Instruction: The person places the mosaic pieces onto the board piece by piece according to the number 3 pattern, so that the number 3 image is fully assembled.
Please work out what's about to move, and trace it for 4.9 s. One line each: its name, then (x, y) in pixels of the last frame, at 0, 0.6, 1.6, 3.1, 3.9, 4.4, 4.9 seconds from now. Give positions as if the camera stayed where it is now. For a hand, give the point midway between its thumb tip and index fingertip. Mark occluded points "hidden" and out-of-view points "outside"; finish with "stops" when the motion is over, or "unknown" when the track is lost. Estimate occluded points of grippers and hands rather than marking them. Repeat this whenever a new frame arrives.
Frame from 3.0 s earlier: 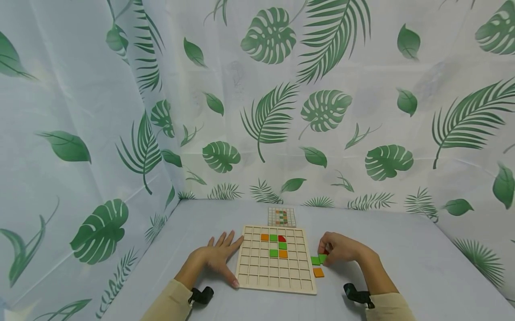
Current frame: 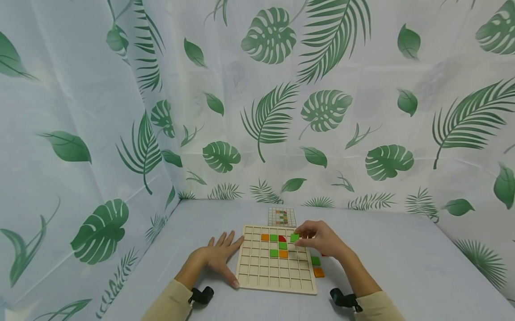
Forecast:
green square tile: (295, 238) (289, 248) (285, 260) stops
right hand: (302, 239) (297, 249) (293, 261) (291, 263) (292, 262) (301, 243) (307, 238)

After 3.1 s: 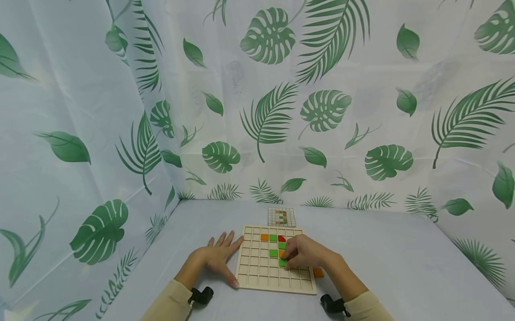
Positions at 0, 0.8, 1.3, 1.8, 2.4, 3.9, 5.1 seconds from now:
right hand: (290, 263) (291, 262) (300, 243) (307, 238) (316, 235) (325, 248) (328, 250)

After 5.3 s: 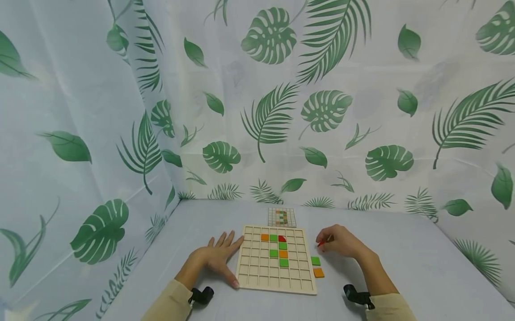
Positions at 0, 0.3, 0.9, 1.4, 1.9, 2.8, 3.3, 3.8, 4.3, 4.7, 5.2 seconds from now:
red quarter-circle tile: (320, 243) (314, 241) (303, 240) (292, 244) (286, 253) (284, 267) (283, 270) stops
right hand: (326, 246) (320, 241) (308, 239) (299, 242) (294, 250) (291, 263) (291, 267) (291, 271) stops

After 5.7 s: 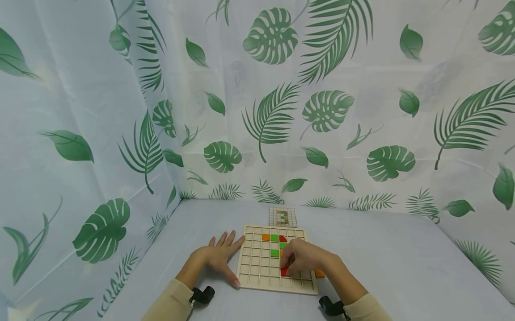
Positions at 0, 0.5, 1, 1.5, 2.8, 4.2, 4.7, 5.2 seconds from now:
green square tile: (317, 262) (317, 262) (317, 262) (317, 262) (317, 261) (312, 247) (300, 242) (292, 244)
right hand: (292, 271) (292, 271) (295, 245) (309, 239) (322, 256) (321, 245) (308, 242) (299, 241)

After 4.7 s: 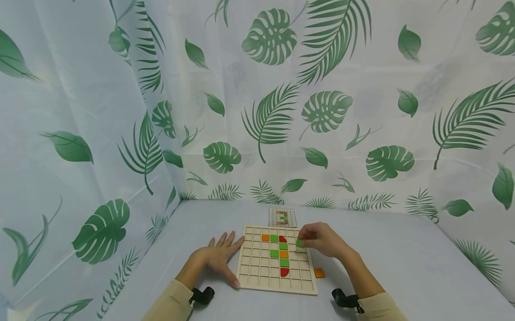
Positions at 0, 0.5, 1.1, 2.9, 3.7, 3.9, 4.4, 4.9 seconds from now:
green square tile: (299, 243) (291, 244) (283, 248) (275, 268) stops
right hand: (307, 242) (299, 241) (291, 245) (282, 266) (282, 271) (283, 272) (284, 259) (294, 247)

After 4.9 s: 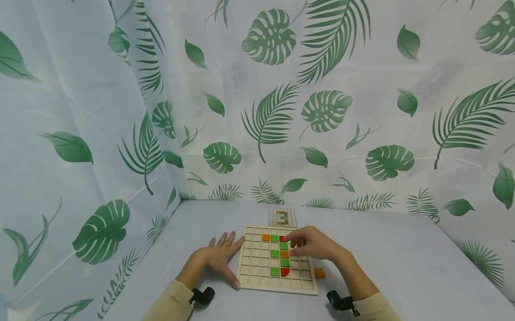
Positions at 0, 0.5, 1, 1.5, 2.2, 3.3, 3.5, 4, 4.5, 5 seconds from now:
orange square tile: (319, 273) (319, 273) (319, 273) (319, 273) (318, 273) (307, 246) (303, 243) (290, 241) (280, 237) (269, 247)
right hand: (295, 247) (304, 245) (313, 250) (321, 259) (328, 272) (313, 245) (309, 243) (296, 239) (286, 236) (277, 245)

